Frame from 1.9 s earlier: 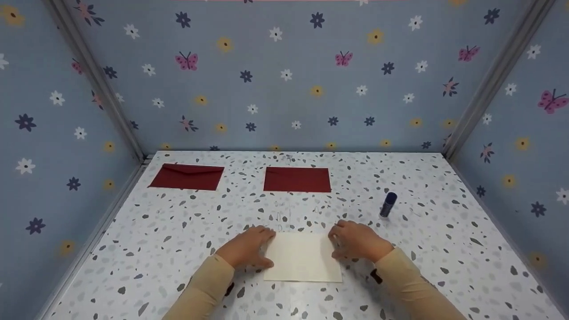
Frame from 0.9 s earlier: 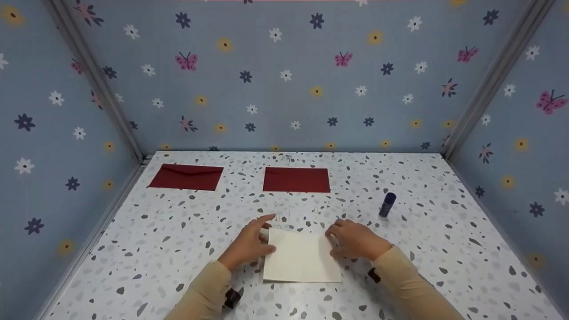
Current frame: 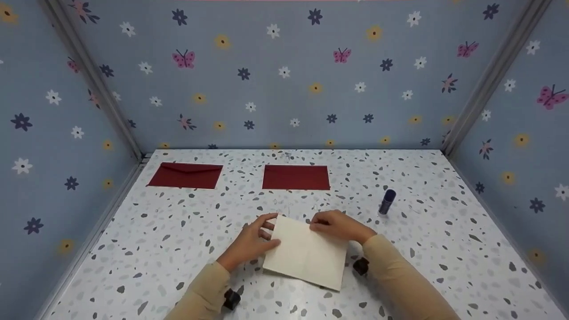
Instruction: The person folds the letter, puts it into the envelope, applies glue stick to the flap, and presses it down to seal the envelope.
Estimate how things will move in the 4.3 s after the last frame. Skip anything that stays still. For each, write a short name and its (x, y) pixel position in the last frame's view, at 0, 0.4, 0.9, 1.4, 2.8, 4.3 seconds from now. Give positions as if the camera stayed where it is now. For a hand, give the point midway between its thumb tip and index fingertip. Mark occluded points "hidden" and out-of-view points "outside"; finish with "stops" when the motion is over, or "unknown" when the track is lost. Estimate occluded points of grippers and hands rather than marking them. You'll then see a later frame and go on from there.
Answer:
cream paper letter: (307, 252) (306, 230) (304, 223) (300, 219) (303, 235) (303, 221)
left hand: (273, 224) (278, 230) (278, 232) (272, 212) (277, 211) (281, 212)
right hand: (304, 223) (312, 205) (313, 202) (316, 213) (314, 213) (303, 211)

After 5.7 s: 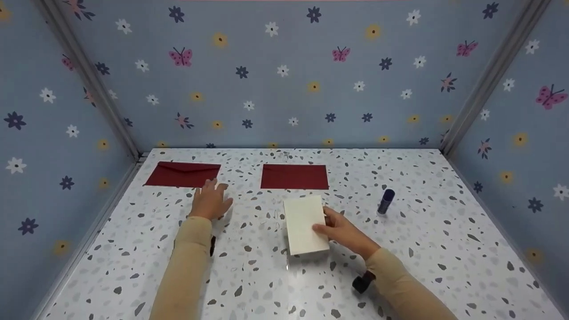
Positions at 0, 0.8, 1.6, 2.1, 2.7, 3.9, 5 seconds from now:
cream paper letter: (306, 225) (304, 227) (306, 226) (309, 225) (309, 226) (315, 219) (321, 219)
red envelope: (183, 175) (183, 175) (191, 184) (198, 194) (205, 201) (258, 230) (268, 237)
left hand: (223, 188) (207, 187) (210, 191) (212, 195) (223, 202) (267, 242) (263, 236)
right hand: (305, 212) (304, 215) (306, 214) (308, 213) (309, 214) (316, 208) (321, 207)

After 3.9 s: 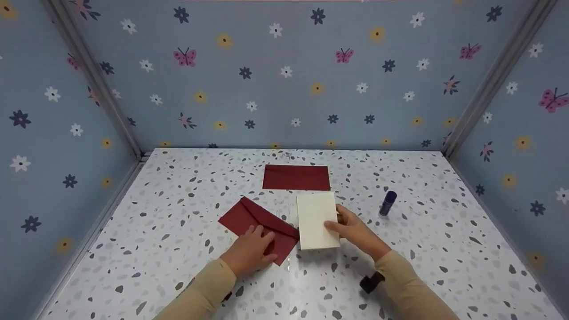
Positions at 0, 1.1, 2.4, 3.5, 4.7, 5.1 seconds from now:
cream paper letter: (317, 220) (323, 220) (321, 224) (297, 225) (329, 204) (329, 202)
red envelope: (260, 230) (270, 237) (270, 232) (280, 202) (288, 212) (290, 212)
left hand: (269, 243) (265, 236) (259, 225) (271, 206) stops
right hand: (318, 209) (323, 208) (321, 213) (299, 216) (327, 202) (326, 202)

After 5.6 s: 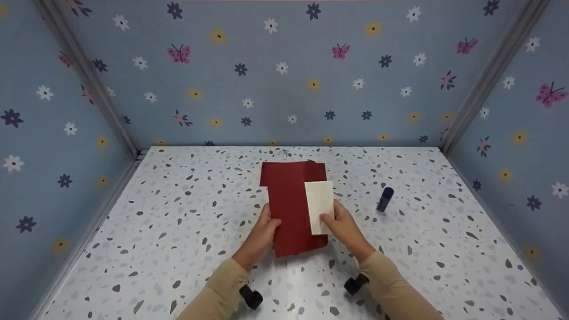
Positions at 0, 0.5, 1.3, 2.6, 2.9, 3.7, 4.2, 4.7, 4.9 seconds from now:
red envelope: (291, 209) (286, 209) (288, 208) (291, 208) (292, 206) (291, 207) (278, 193) (283, 193) (285, 197)
left hand: (273, 205) (271, 204) (274, 205) (280, 203) (280, 202) (276, 202) (267, 196) (272, 195) (261, 189)
right hand: (315, 202) (320, 197) (314, 197) (304, 197) (305, 198) (303, 202) (313, 199) (305, 215) (309, 217)

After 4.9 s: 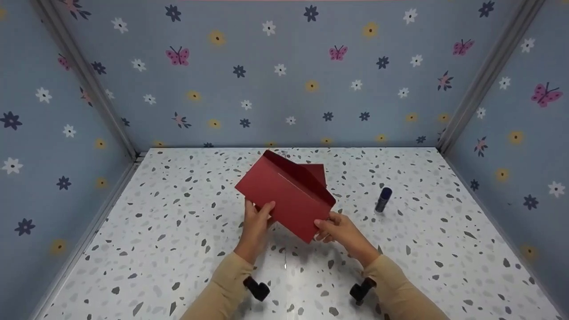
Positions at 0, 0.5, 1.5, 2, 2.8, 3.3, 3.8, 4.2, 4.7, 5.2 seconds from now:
red envelope: (284, 198) (295, 208) (300, 222) stops
glue stick: (382, 203) (382, 203) (382, 203) (382, 203) (382, 203) (382, 202) (382, 202) (382, 202) (380, 206) (351, 213)
dark blue glue stick cap: (386, 193) (386, 193) (386, 193) (386, 193) (386, 193) (386, 192) (386, 193) (387, 194) (378, 191) (340, 209)
left hand: (260, 190) (247, 194) (258, 224) (262, 227) (269, 235) (269, 234) (270, 234) (269, 235) (270, 235) (283, 220)
right hand: (308, 217) (327, 210) (329, 220) (328, 223) (333, 216) (367, 186) (375, 187) (375, 193) (368, 190) (332, 208)

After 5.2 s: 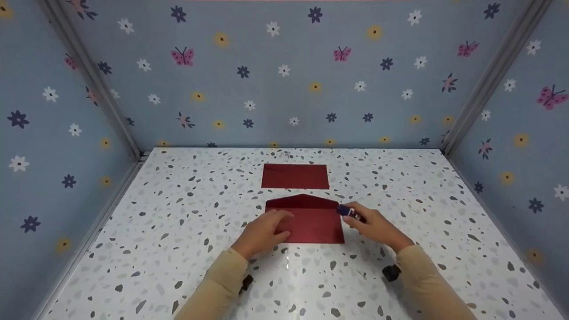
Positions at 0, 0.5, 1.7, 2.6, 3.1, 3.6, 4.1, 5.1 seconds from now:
glue stick: (354, 214) (325, 229) (323, 231) (328, 224) (326, 224) (315, 223) (308, 225) (305, 209)
dark blue glue stick cap: (342, 210) (314, 226) (288, 222) (224, 221) stops
left hand: (285, 221) (310, 221) (282, 220) (221, 217) (234, 209) (290, 217) (302, 220) (294, 201)
right hand: (335, 209) (313, 229) (311, 231) (314, 223) (313, 222) (307, 223) (303, 225) (308, 214)

